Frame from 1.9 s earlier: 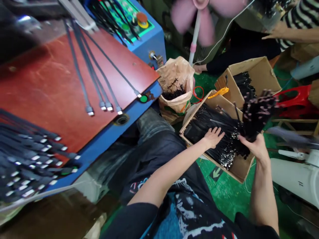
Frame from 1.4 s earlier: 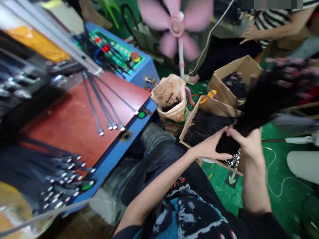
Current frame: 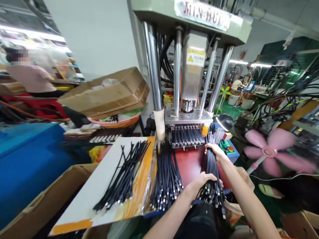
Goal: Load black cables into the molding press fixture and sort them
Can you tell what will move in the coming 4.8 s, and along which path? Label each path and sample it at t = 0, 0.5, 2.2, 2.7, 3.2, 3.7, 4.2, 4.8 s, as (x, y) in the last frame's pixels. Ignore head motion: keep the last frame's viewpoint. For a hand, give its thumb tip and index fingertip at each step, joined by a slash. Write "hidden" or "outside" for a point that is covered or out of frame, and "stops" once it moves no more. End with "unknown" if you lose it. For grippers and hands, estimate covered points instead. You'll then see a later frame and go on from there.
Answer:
large bundle of black cables: (213, 174) (208, 169) (204, 166) stops
small bunch of black cables: hidden hidden (187, 166) (194, 198) (179, 205) hidden hidden hidden
left hand: (216, 180)/(220, 182) (204, 177)/(198, 162) (182, 172)/(193, 167) (202, 202)/(201, 222) (175, 228)/(188, 233) (120, 181)/(117, 173) (161, 190)/(166, 188) (184, 172)/(190, 182)
right hand: (204, 141)/(203, 143) (206, 143)/(206, 143) (199, 150)/(198, 152) unknown

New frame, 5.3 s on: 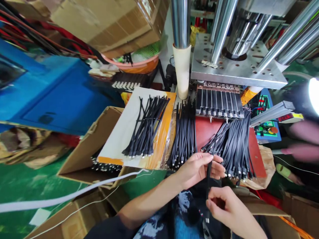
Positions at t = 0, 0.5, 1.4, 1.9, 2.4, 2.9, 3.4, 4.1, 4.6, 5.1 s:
pair of black cables: (208, 181) (222, 154) (204, 143) (207, 104) (203, 99) (202, 98) (206, 101) (204, 103) (206, 99) (206, 99)
left hand: (215, 157)/(222, 164) (219, 159)/(220, 150) (212, 126)/(211, 131) (199, 90)/(200, 85) (198, 117)/(204, 111) (205, 122)/(205, 108) (206, 97)/(205, 89) (204, 90)/(203, 86) (189, 136)/(182, 138) (203, 145)/(200, 152)
right hand: (211, 201)/(216, 210) (212, 164)/(212, 173) (200, 158)/(207, 167) (206, 97)/(210, 104) (202, 93)/(204, 98) (212, 101)/(206, 98) (211, 94)/(207, 87) (209, 88)/(209, 87) (228, 137)/(232, 141) (227, 155)/(228, 165)

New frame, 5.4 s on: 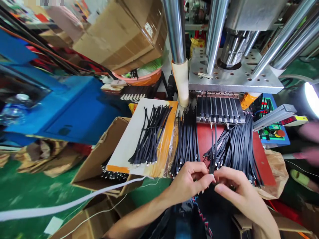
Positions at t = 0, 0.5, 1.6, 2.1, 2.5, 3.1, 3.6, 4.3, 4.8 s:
pair of black cables: (213, 153) (215, 162) (208, 139) (214, 105) stops
left hand: (216, 177)/(210, 186) (224, 161)/(222, 163) (211, 108)/(207, 109) (207, 122)/(213, 115) (209, 123)/(212, 117) (216, 116)/(216, 105) (215, 98)/(214, 97) (190, 139)/(180, 146) (218, 168)/(208, 178)
right hand: (210, 179)/(210, 181) (213, 168)/(211, 178) (207, 162)/(213, 171) (209, 104)/(215, 110) (211, 104)/(212, 104) (223, 108)/(216, 101) (219, 95)/(216, 91) (239, 151)/(242, 159) (208, 177)/(214, 188)

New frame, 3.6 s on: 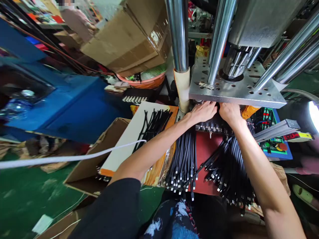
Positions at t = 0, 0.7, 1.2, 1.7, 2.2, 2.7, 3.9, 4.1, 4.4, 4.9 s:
pair of black cables: hidden hidden (206, 172) (221, 183) (225, 178) (213, 157) (229, 121) (229, 122) (227, 119) (229, 120)
left hand: (216, 108)/(215, 106) (188, 149)/(177, 156) (215, 187)/(203, 196) (224, 205)/(218, 198) (227, 175)/(230, 177) (219, 124)/(220, 126) (225, 139)/(226, 124) (230, 139)/(228, 123) (226, 118)/(225, 109) (222, 115)/(224, 113)
right hand: (221, 104)/(217, 100) (238, 166)/(242, 175) (203, 195)/(209, 208) (220, 187)/(221, 203) (221, 185)/(220, 183) (206, 187)/(211, 198) (230, 111)/(228, 111) (236, 126)/(226, 118) (230, 111)/(225, 106) (236, 120)/(233, 110)

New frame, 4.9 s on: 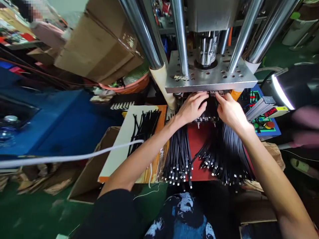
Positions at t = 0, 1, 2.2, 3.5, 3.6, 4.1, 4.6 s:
pair of black cables: hidden (193, 154) (217, 164) (202, 138) (207, 135) (221, 109) (223, 110)
left hand: (205, 104)/(208, 102) (191, 153)/(187, 157) (208, 191)/(204, 195) (208, 112)/(203, 117) (209, 107)/(205, 111) (215, 123)/(220, 115) (220, 126)/(222, 115)
right hand: (219, 107)/(216, 98) (203, 177)/(206, 187) (213, 168)/(214, 182) (198, 168)/(202, 179) (206, 162)/(211, 172) (215, 102)/(219, 107) (218, 100)/(219, 102)

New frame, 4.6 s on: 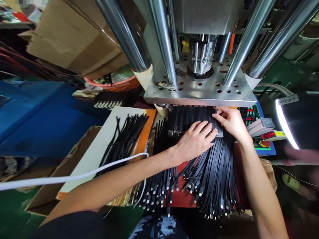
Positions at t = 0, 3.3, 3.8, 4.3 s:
single black cable: hidden (106, 148) (82, 150) (115, 209)
left hand: (212, 144)/(215, 131) (104, 151)/(108, 153) (73, 150)/(87, 149) (93, 232)/(96, 229)

